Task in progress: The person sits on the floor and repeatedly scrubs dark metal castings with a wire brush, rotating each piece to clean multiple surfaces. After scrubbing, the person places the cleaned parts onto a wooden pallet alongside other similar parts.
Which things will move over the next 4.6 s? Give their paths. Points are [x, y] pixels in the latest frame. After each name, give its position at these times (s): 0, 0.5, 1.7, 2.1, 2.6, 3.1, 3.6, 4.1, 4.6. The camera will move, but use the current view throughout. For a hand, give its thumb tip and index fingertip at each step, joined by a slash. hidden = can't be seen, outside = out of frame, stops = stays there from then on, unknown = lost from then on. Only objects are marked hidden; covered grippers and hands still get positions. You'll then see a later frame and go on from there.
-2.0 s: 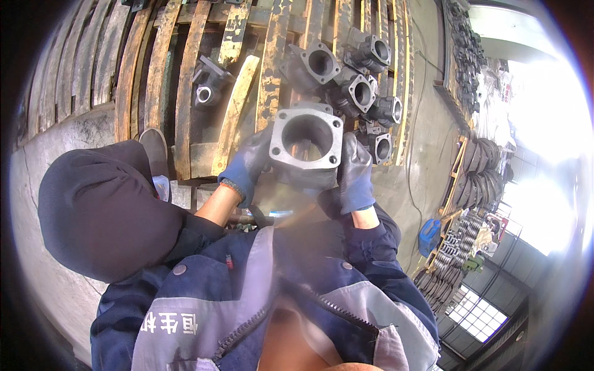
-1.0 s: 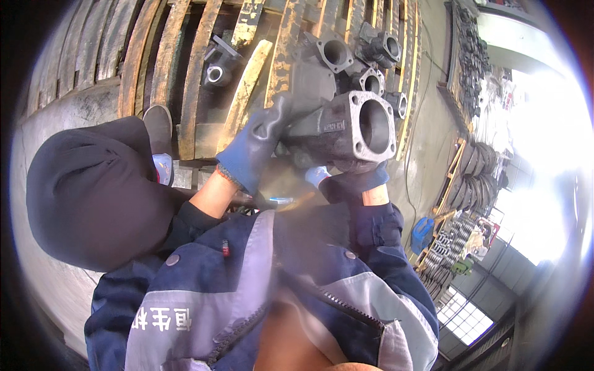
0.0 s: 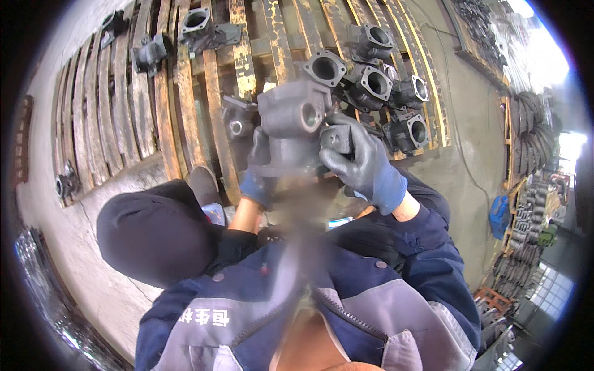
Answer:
dark metal casting with a two-bore machined face: [295, 128] [279, 149] [308, 142] [309, 148] [308, 149] [293, 128] [294, 127] [291, 122] [285, 119]
left hand: [251, 127]/[283, 121] [291, 149]/[296, 132] [257, 124]/[282, 128] [252, 128]/[281, 136] [285, 138]/[290, 136] [276, 117]/[272, 112] [267, 131]/[267, 122] [284, 123]/[279, 120] [269, 122]/[267, 118]
right hand: [328, 152]/[333, 122] [297, 193]/[312, 146] [345, 130]/[338, 129] [338, 126]/[330, 130] [322, 157]/[323, 139] [368, 117]/[360, 119] [309, 140]/[310, 145] [400, 145]/[394, 142] [337, 163]/[345, 161]

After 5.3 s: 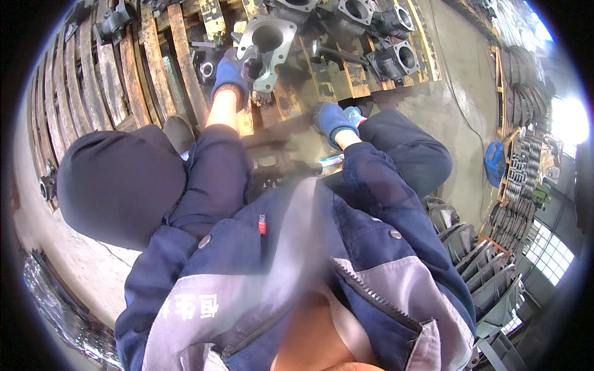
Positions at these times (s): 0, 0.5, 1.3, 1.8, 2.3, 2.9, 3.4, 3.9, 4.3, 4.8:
small metal scraper: hidden hidden hidden hidden [291, 96] [285, 76] [289, 74] [282, 75] hidden hidden
right hand: [316, 112]/[318, 110] [323, 117]/[327, 115] [318, 126]/[319, 123] [316, 128]/[317, 126] [301, 108]/[292, 103] [305, 92]/[283, 74] [301, 87]/[287, 74] [288, 77]/[286, 71] [292, 65]/[291, 60] [316, 110]/[311, 106]

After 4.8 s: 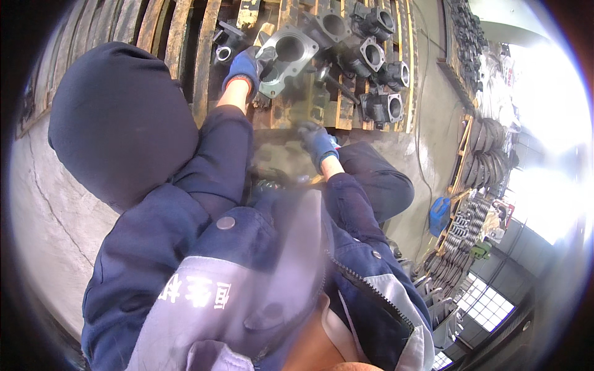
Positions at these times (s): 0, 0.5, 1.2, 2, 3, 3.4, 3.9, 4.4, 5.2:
small metal scraper: hidden hidden [289, 120] [290, 88] [292, 93] [292, 87] stops
right hand: [301, 129]/[296, 123] [290, 137]/[295, 132] [288, 142]/[285, 130] [303, 102]/[292, 85] [298, 101]/[291, 93] [301, 96]/[291, 85] [299, 97]/[293, 84] [298, 104]/[290, 84] [298, 101]/[290, 89]

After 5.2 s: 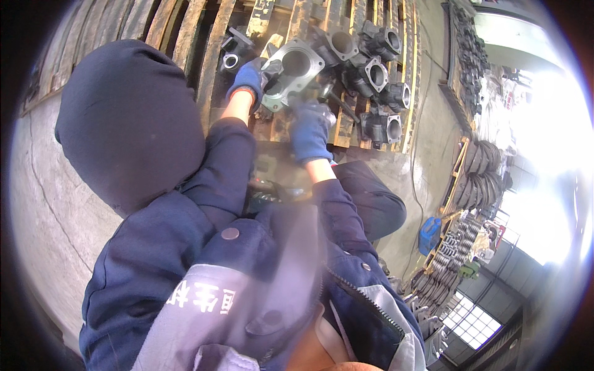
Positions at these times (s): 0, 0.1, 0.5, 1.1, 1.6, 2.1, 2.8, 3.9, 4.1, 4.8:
small metal scraper: [299, 103] [299, 103] [288, 111] [293, 106] [292, 103] [290, 109] [290, 109] hidden hidden hidden
left hand: [277, 66]/[266, 64] [277, 65]/[267, 64] [275, 67]/[266, 64] [276, 66]/[267, 64] [278, 66]/[271, 66] [275, 65]/[267, 64] [278, 66]/[271, 65] [285, 72]/[276, 74] [285, 73]/[273, 73] [282, 74]/[278, 78]
right hand: [300, 117]/[293, 103] [299, 115]/[291, 101] [293, 120]/[288, 109] [299, 107]/[294, 99] [300, 114]/[292, 105] [294, 116]/[290, 105] [295, 114]/[291, 102] [313, 111]/[316, 102] [302, 108]/[308, 99] [311, 96]/[311, 94]

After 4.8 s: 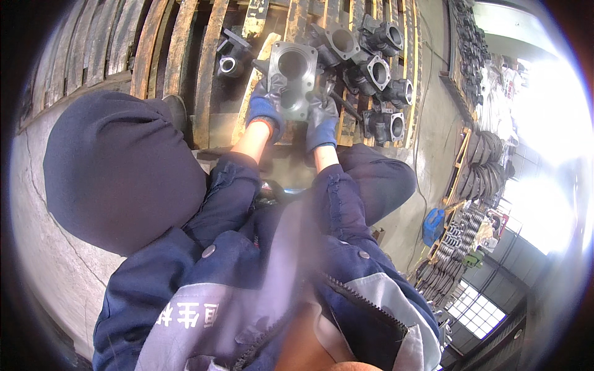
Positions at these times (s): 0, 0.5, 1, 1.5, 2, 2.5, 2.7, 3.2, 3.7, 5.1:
dark metal casting with a two-bore machined face: [291, 79] [288, 78] [286, 74] [284, 74] [283, 75] [284, 74] [283, 74] [283, 74] [284, 74] [273, 68]
small metal scraper: hidden hidden [299, 105] [291, 107] [293, 106] [293, 107] [292, 109] [292, 108] [290, 112] [426, 98]
left hand: [281, 76]/[278, 79] [279, 74]/[275, 76] [271, 68]/[268, 72] [269, 66]/[266, 69] [268, 67]/[265, 70] [268, 68]/[267, 71] [267, 66]/[265, 69] [268, 66]/[266, 70] [269, 67]/[268, 71] [285, 82]/[282, 73]
right hand: [312, 96]/[312, 94] [319, 110]/[319, 106] [310, 111]/[302, 104] [297, 112]/[298, 106] [298, 110]/[300, 110] [293, 110]/[298, 110] [295, 112]/[297, 110] [298, 110]/[298, 111] [293, 111]/[296, 115] [425, 103]/[405, 111]

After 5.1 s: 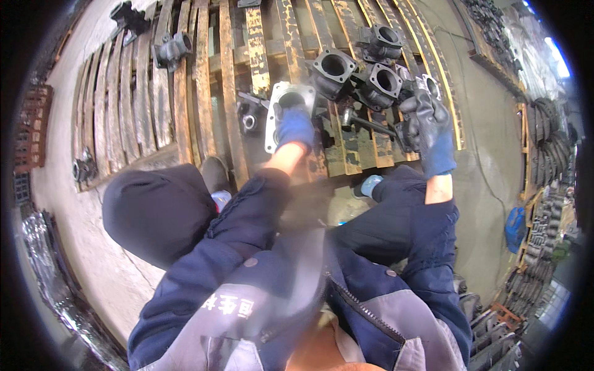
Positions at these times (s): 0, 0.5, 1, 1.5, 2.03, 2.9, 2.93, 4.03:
dark metal casting with a two-bore machined face: [290, 113] [272, 103] [303, 115] [311, 116] [311, 116] [307, 112] [307, 111] [311, 107]
small metal scraper: [420, 85] [417, 95] [362, 102] [333, 106] [351, 101] [353, 153] [354, 149] hidden
left hand: [304, 122]/[300, 115] [268, 118]/[260, 107] [292, 131]/[290, 115] [295, 137]/[295, 125] [293, 130]/[296, 116] [292, 124]/[290, 109] [292, 124]/[290, 109] [299, 121]/[297, 106]
right hand: [419, 91]/[407, 109] [411, 106]/[400, 113] [351, 117]/[351, 111] [316, 112]/[338, 102] [339, 102]/[356, 98] [356, 153]/[360, 145] [358, 149]/[363, 140] [331, 114]/[322, 124]

